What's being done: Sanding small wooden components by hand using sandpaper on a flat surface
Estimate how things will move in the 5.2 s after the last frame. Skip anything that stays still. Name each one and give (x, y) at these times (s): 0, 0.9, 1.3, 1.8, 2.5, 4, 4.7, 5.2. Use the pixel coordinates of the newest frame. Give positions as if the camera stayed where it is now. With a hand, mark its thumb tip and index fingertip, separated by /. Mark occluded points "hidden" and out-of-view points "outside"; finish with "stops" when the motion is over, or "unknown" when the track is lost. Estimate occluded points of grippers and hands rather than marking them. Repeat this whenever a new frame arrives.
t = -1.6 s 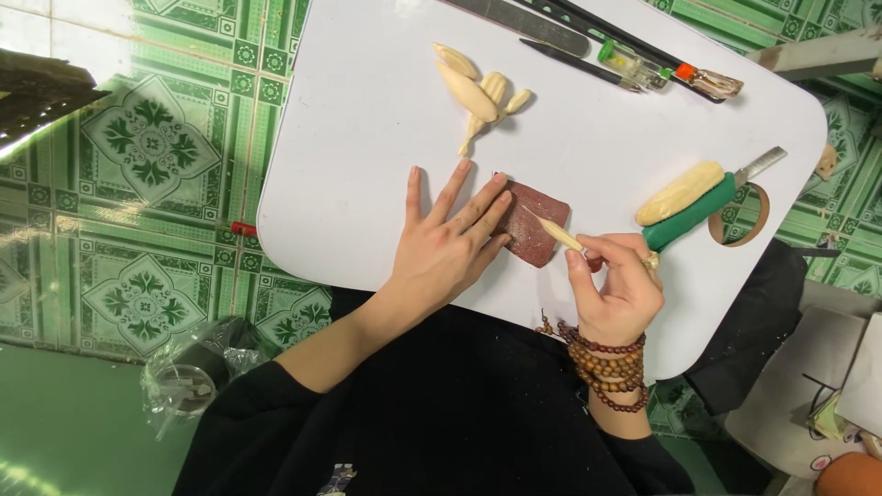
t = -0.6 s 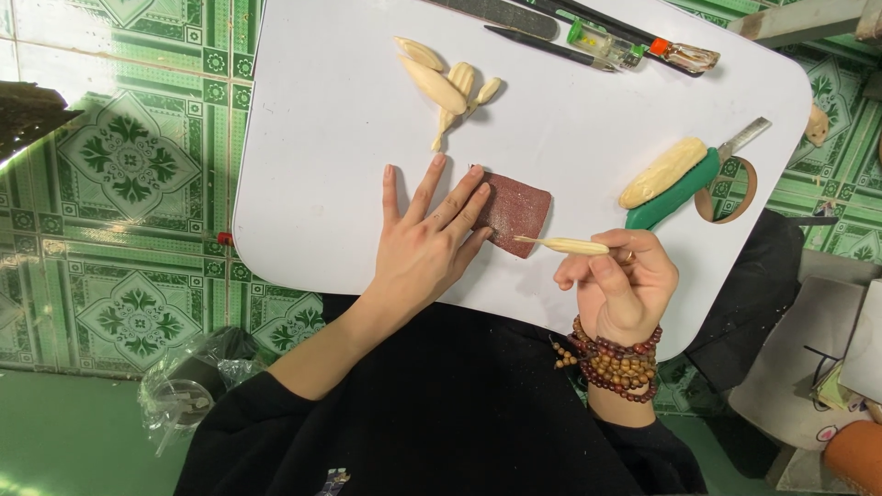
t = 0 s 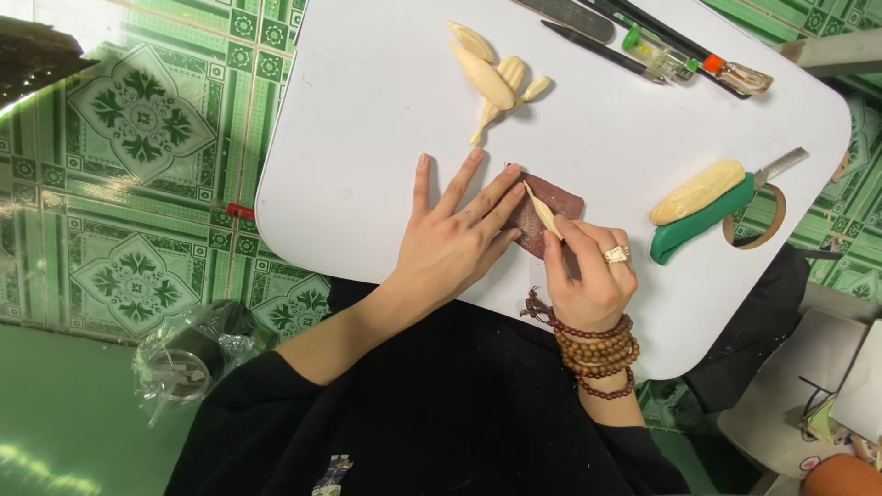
small carved wooden fish-shaped piece: (543, 212) (538, 207) (544, 231) (540, 240) (535, 242) (587, 251) (614, 270) (590, 265)
reddish-brown sandpaper square: (543, 214) (533, 207) (532, 208) (536, 211) (539, 212) (543, 227) (529, 240) (525, 242)
left hand: (517, 226)/(523, 183) (518, 225)/(517, 197) (519, 225)/(516, 194) (520, 225)/(520, 197) (520, 224)/(522, 198) (529, 236)/(518, 209) (496, 259)/(520, 213) (499, 249)/(514, 219)
right hand: (548, 228)/(557, 220) (544, 219)/(552, 223) (546, 243)/(559, 245) (544, 252)/(551, 255) (532, 254)/(545, 256) (589, 263)/(593, 260) (621, 277)/(598, 277) (599, 269)/(577, 267)

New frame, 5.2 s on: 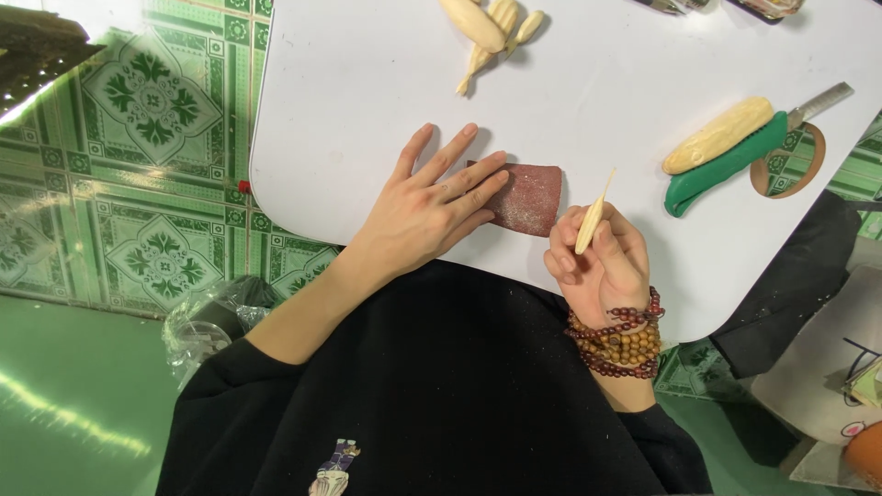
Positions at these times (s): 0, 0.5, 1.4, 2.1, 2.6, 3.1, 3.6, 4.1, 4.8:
small carved wooden fish-shaped piece: (591, 220) (573, 225) (569, 226) (535, 216) (524, 201) (526, 206) (519, 209) (519, 208) (504, 199)
reddish-brown sandpaper square: (520, 198) (518, 191) (508, 186) (508, 186) (515, 185) stops
left hand: (494, 208)/(508, 176) (495, 203)/(509, 167) (525, 234)/(537, 218) (513, 221)/(516, 198) (499, 197)/(500, 164) (498, 200)/(500, 159) stops
right hand: (601, 224)/(577, 223) (584, 228)/(556, 215) (576, 237)/(589, 231) (549, 216)/(551, 208) (534, 206)/(535, 195) (540, 208)/(538, 197) (532, 216)/(531, 202) (530, 214)/(532, 204) (513, 206)/(517, 193)

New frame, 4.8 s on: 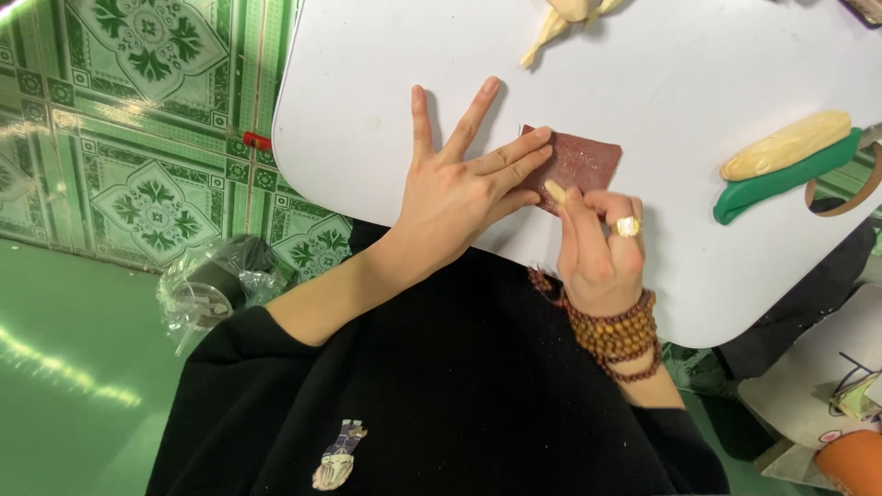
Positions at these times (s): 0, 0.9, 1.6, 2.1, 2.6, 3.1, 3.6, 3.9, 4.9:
small carved wooden fish-shaped piece: (555, 192) (559, 200) (561, 209) (556, 190) (571, 184) (573, 198) (558, 189) (552, 181) (566, 196)
right hand: (565, 201)/(571, 187) (568, 206)/(571, 199) (571, 214)/(574, 207) (573, 194)/(570, 193) (590, 185)/(585, 190) (589, 205)/(590, 207) (568, 194)/(575, 192) (558, 187)/(568, 186) (571, 204)/(585, 202)

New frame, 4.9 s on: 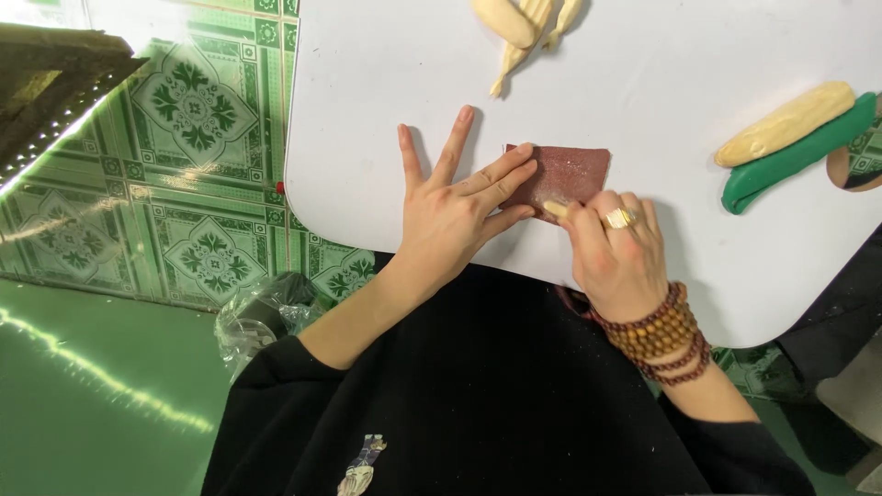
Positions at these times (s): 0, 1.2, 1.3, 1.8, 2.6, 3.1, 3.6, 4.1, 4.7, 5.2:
small carved wooden fish-shaped piece: (555, 208) (560, 206) (546, 186) (593, 234) (599, 247) (591, 243) (600, 253) (587, 234) (588, 213) (609, 212)
left hand: (534, 204)/(533, 159) (536, 203)/(540, 155) (535, 202)/(538, 155) (538, 205)/(542, 160) (576, 254)/(581, 235) (571, 248)/(576, 232) (574, 255)/(583, 245) (589, 259)/(588, 216) (560, 206)/(582, 191) (576, 229)/(584, 205)
right hand: (560, 216)/(576, 212) (565, 209)/(581, 217) (556, 188)/(569, 197) (602, 244)/(609, 222) (590, 260)/(623, 224) (613, 243)/(619, 238) (616, 255)/(621, 242) (617, 245)/(617, 237) (619, 226)/(612, 215) (632, 231)/(630, 189)

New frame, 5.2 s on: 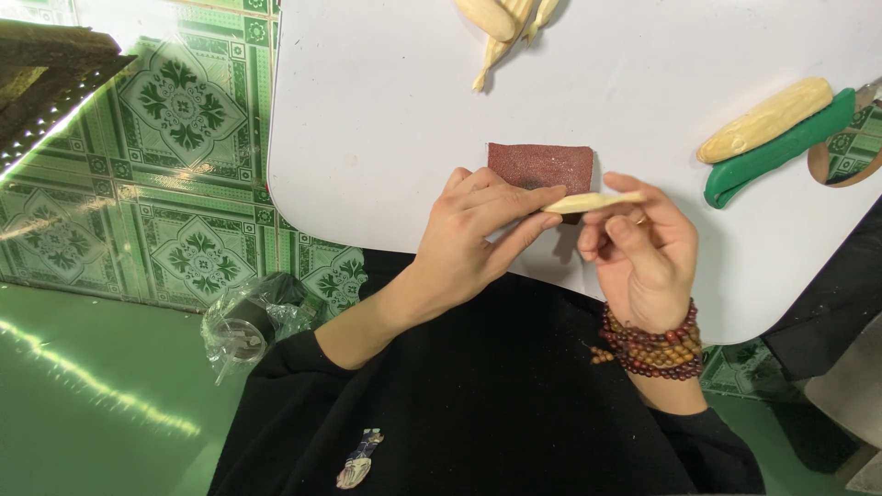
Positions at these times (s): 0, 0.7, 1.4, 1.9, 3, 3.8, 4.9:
small carved wooden fish-shaped piece: (587, 203) (598, 198) (562, 172) (547, 163) (547, 152) (544, 146) (543, 157)
left hand: (553, 219)/(561, 195) (528, 198)/(541, 172) (525, 194)/(534, 153) (524, 189)/(529, 148) (533, 192)/(534, 144) (532, 197)/(537, 145) (537, 187)/(531, 134)
right hand: (612, 223)/(610, 181) (595, 213)/(597, 185) (560, 184)/(572, 166) (556, 188)/(562, 171) (548, 176)/(559, 155) (543, 169)/(554, 147) (544, 178)/(554, 166)

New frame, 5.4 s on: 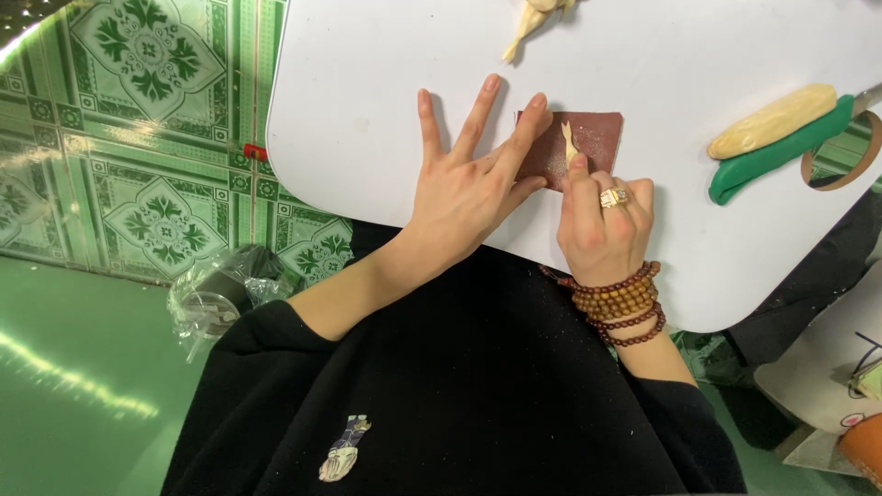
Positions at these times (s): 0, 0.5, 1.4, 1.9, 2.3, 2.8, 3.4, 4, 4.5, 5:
small carved wooden fish-shaped piece: (569, 149) (574, 176) (627, 200) (612, 198) (608, 200) (594, 172) (589, 162) (589, 164) (583, 167) (581, 164)
left hand: (550, 172)/(540, 100) (549, 171)/(536, 100) (554, 178)/(564, 125) stops
right hand: (575, 165)/(573, 171) (576, 198)/(581, 186) (634, 216)/(631, 199) (623, 213)/(629, 191) (624, 195)/(615, 192) (641, 170)/(658, 165) (585, 176)/(597, 165) (593, 181)/(599, 189) (596, 181)/(606, 198) (583, 176)/(595, 164)

